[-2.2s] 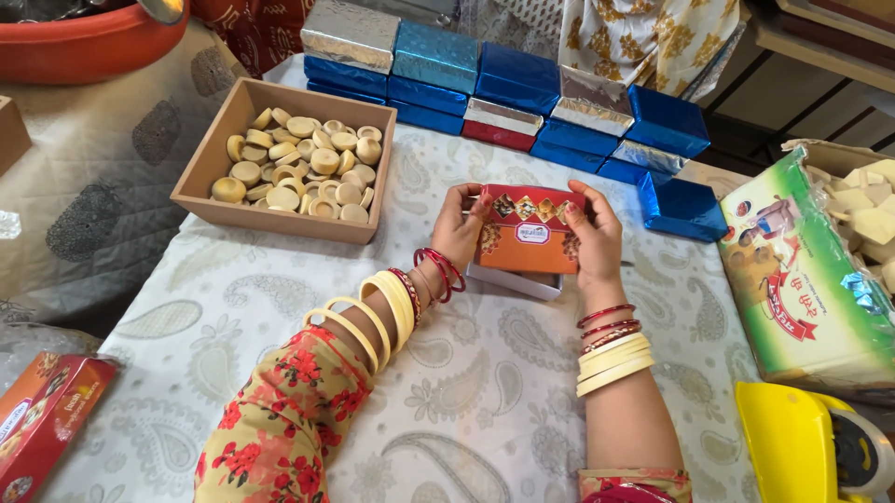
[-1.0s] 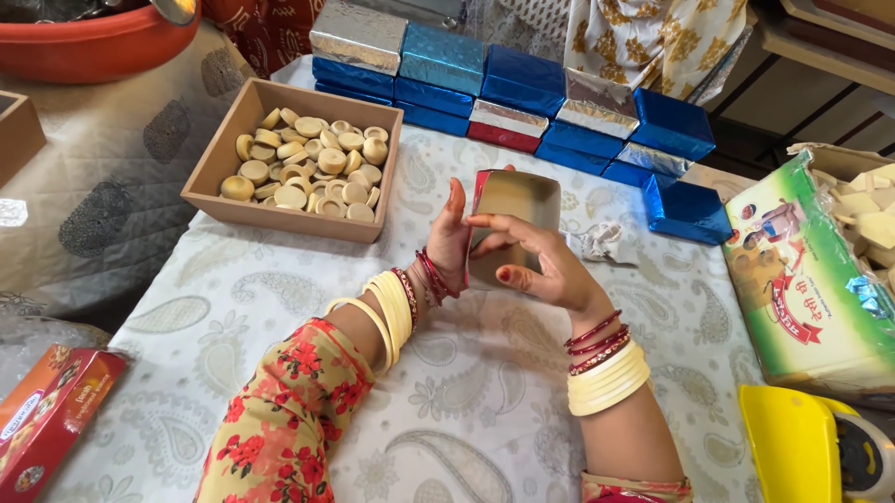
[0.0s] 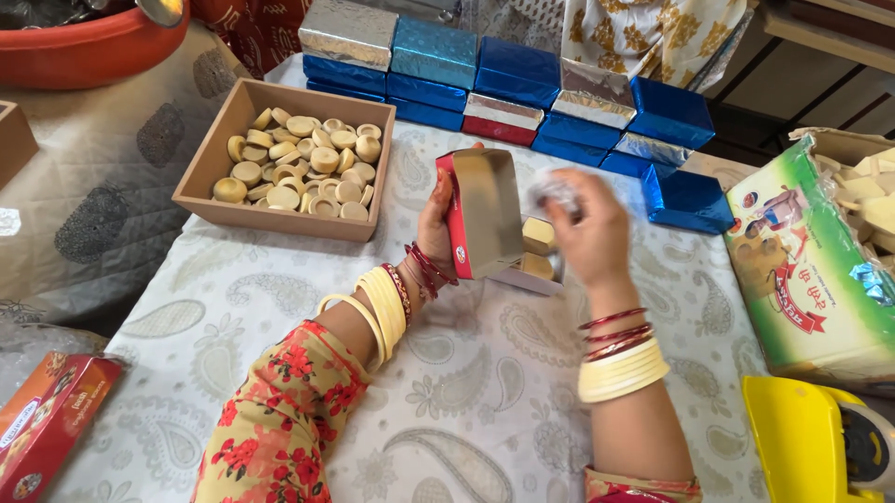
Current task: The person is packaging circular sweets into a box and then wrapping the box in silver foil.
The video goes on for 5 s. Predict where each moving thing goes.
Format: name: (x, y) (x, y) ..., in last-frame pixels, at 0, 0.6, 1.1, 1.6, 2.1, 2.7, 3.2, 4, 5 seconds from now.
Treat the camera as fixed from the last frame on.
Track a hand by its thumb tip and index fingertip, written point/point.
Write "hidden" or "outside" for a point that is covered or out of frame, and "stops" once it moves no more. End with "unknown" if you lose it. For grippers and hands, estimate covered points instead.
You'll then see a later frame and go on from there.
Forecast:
red and orange box lid: (480, 212) (518, 253) (483, 192) (517, 250) (481, 193) (499, 213) (574, 182) (580, 241) (537, 189)
white wiping cloth: (554, 196) (540, 201) (481, 257) (539, 200) (498, 238) (577, 263) (683, 184) (624, 172) (542, 212)
left hand: (438, 173)/(480, 147) (503, 210)/(544, 200) (437, 166)/(478, 131) (520, 218)/(546, 204) (469, 197)/(479, 113) (438, 174)/(468, 114) (524, 197)/(517, 183) (579, 281)/(600, 219) (490, 172)/(542, 158)
right hand: (547, 203)/(553, 179) (541, 205)/(543, 198) (493, 259)/(476, 253) (538, 207)/(542, 201) (490, 250)/(485, 229) (550, 293)/(548, 276) (651, 190)/(676, 183) (617, 186)/(628, 158) (531, 233)/(536, 218)

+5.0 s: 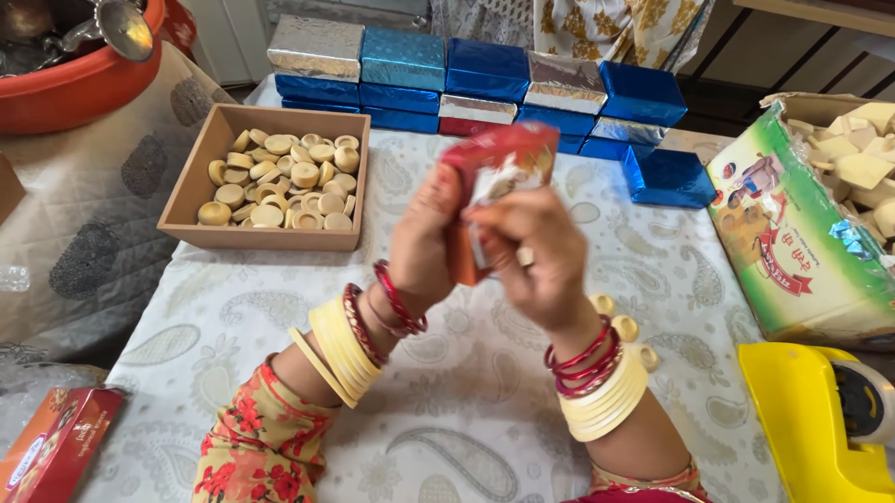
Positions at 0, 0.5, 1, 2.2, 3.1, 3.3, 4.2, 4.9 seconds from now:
red and orange box lid: (496, 182) (479, 173) (463, 167) (504, 164) (503, 200) (463, 157) (526, 196) (508, 230)
white wiping cloth: (492, 203) (495, 204) (482, 210) (442, 231) (547, 173) (532, 179) (620, 299) (620, 299)
left hand: (448, 170)/(499, 151) (402, 151)/(458, 123) (368, 136)/(442, 112) (390, 143)/(469, 142) (486, 218)/(486, 200) (438, 188)/(429, 158) (468, 182)/(481, 177) (480, 229)/(466, 214)
right hand: (494, 225)/(497, 210) (512, 195)/(520, 169) (520, 207)/(507, 198) (454, 258)/(442, 246) (570, 165)/(562, 147) (553, 176)/(556, 139) (563, 205)/(589, 153) (529, 229)/(545, 190)

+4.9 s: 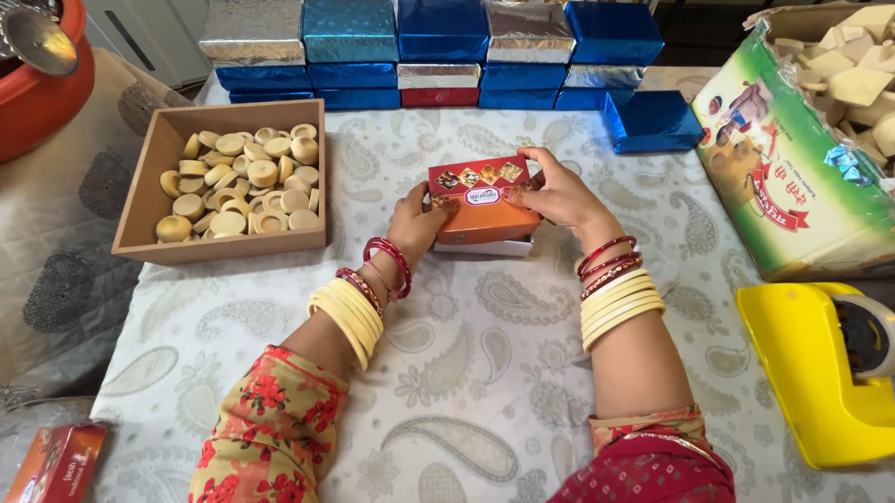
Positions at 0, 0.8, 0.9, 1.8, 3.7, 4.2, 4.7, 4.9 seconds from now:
left hand: (453, 203)/(438, 188) (471, 236)/(429, 170) (474, 252)/(436, 168) (461, 255)/(446, 189) unknown
right hand: (504, 196)/(517, 152) (514, 196)/(521, 183) (512, 194)/(519, 183) (581, 163)/(589, 144) outside outside outside outside

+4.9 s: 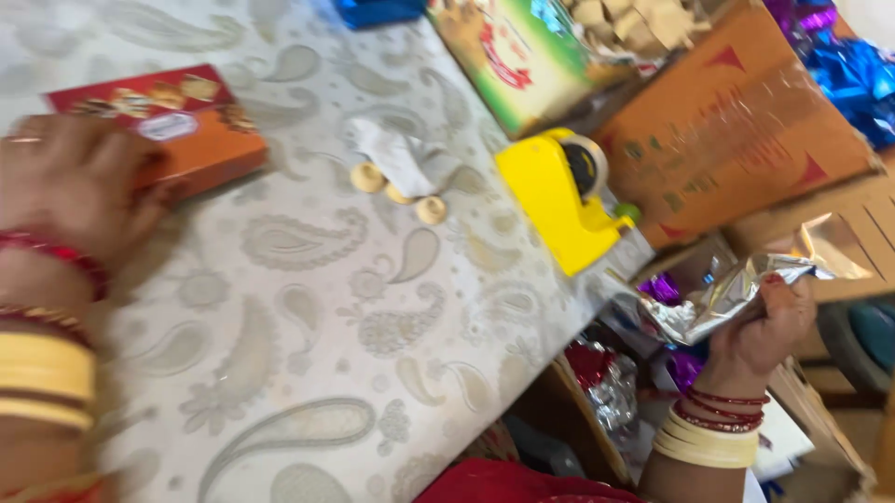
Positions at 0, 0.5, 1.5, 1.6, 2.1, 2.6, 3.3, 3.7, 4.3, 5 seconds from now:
red and orange box lid: (165, 133) (188, 155) (189, 155) (182, 151) (163, 141) (60, 77) (29, 47) (222, 129) (204, 105) (193, 100)
white box base with sweets: hidden hidden hidden hidden hidden (126, 110) (112, 95) hidden hidden (263, 171)
blue and silver foil sheet: (734, 286) (391, 173) (350, 234) (350, 232) (357, 187) (303, 213) (220, 220) (261, 261) (319, 227) (317, 222)
left hand: (166, 187)/(141, 164) (192, 208)/(148, 144) (193, 214)/(145, 143) (189, 218)/(143, 146) (172, 201)/(81, 135) (75, 130)/outside (46, 125)/outside (208, 206)/(111, 113) (197, 196)/(80, 102) (180, 190)/(62, 96)
right hand: (753, 280)/(743, 268) (329, 283)/(345, 268) (249, 330)/(225, 311) (246, 300)/(234, 287) (293, 219)/(303, 184) (275, 245)/(263, 206) (275, 259)/(206, 256) (277, 323)/(227, 273) (259, 252)/(272, 191) (258, 249)/(279, 148)

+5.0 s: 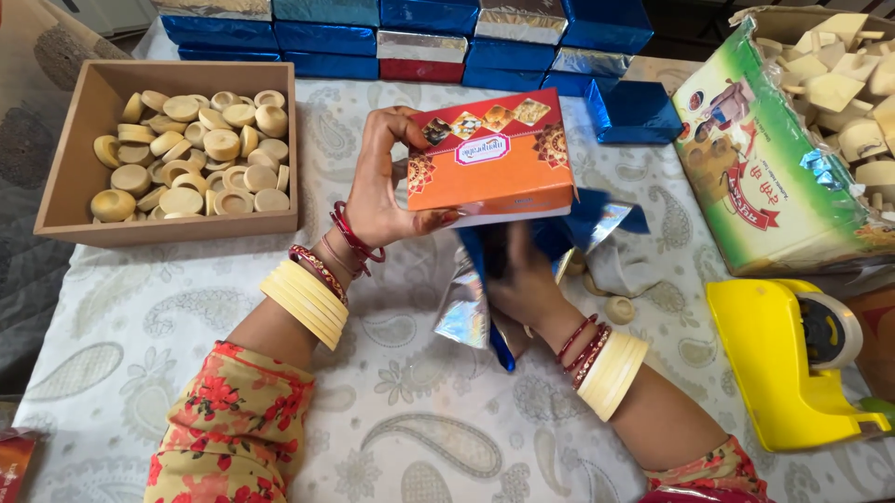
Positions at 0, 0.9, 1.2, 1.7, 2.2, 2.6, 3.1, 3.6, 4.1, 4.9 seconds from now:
red and orange box lid: (489, 158) (562, 239) (557, 231) (590, 280) (614, 349) (533, 266) (506, 248) (502, 259) (490, 250) (480, 257)
white box base with sweets: (512, 217) hidden hidden hidden hidden (534, 320) (505, 296) hidden hidden hidden
blue and silver foil sheet: (524, 265) (512, 344) (477, 348) (501, 385) (474, 242) (476, 202) (527, 301) (519, 290) (514, 264) (505, 275)
left hand: (456, 214)/(421, 139) (497, 294)/(488, 192) (497, 286)/(482, 190) (513, 328)/(515, 224) (521, 383)/(541, 278) (489, 301)/(482, 229) (470, 278)/(462, 213) (460, 226)/(448, 176) (439, 219)/(424, 187) (425, 188)/(420, 184)
right hand: (472, 270)/(518, 200) (489, 292)/(507, 245) (496, 317)/(503, 275) (507, 325)/(497, 294) (508, 230)/(479, 221) (533, 197)/(487, 200) (557, 204)/(540, 219) (512, 289)/(523, 218) (493, 292)/(514, 199) (476, 303)/(488, 216)

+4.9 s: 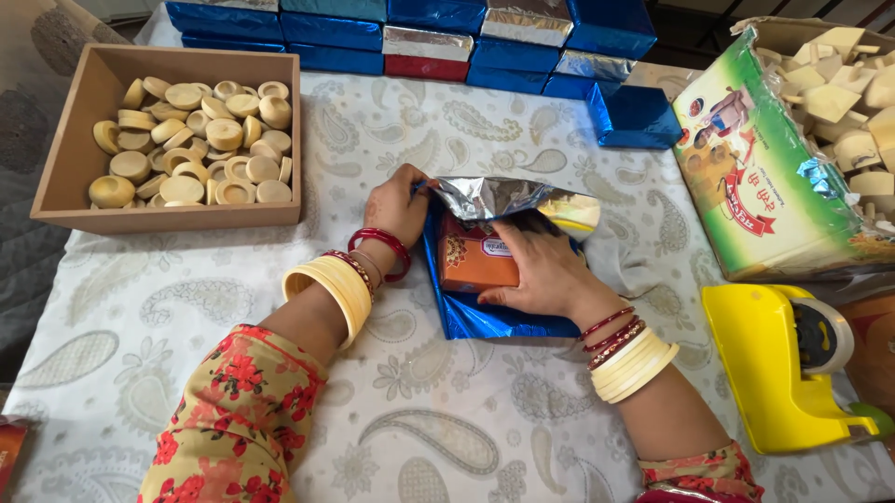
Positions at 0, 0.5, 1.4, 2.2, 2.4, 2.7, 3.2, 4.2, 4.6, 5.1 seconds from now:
red and orange box lid: (482, 254) (497, 212) (494, 222) (535, 188) (538, 179) (492, 239) (479, 248) hidden hidden hidden
white box base with sweets: hidden (481, 250) hidden (529, 232) (535, 228) (548, 248) (536, 243) (489, 241) stops
blue and silver foil sheet: (506, 272) (496, 253) (512, 244) (499, 276) (500, 281) (487, 271) (489, 285) (489, 281) (469, 246) (457, 243)
left hand: (429, 187)/(424, 184) (445, 216)/(432, 220) (474, 259)/(463, 203) (460, 255)/(451, 211) (463, 259)/(452, 199) (471, 256)/(444, 203) (456, 236)/(429, 189) (441, 207)/(425, 189) (430, 198)/(417, 186) (507, 315)/(513, 281)
right hand: (479, 299)/(491, 215) (506, 260)/(508, 192) (505, 263)/(498, 210) (573, 227)/(583, 187) (590, 201)/(581, 189) (604, 200)/(585, 197) (585, 196)/(562, 200) (477, 371)/(475, 323) (491, 267)/(491, 263) (504, 260)/(493, 246)

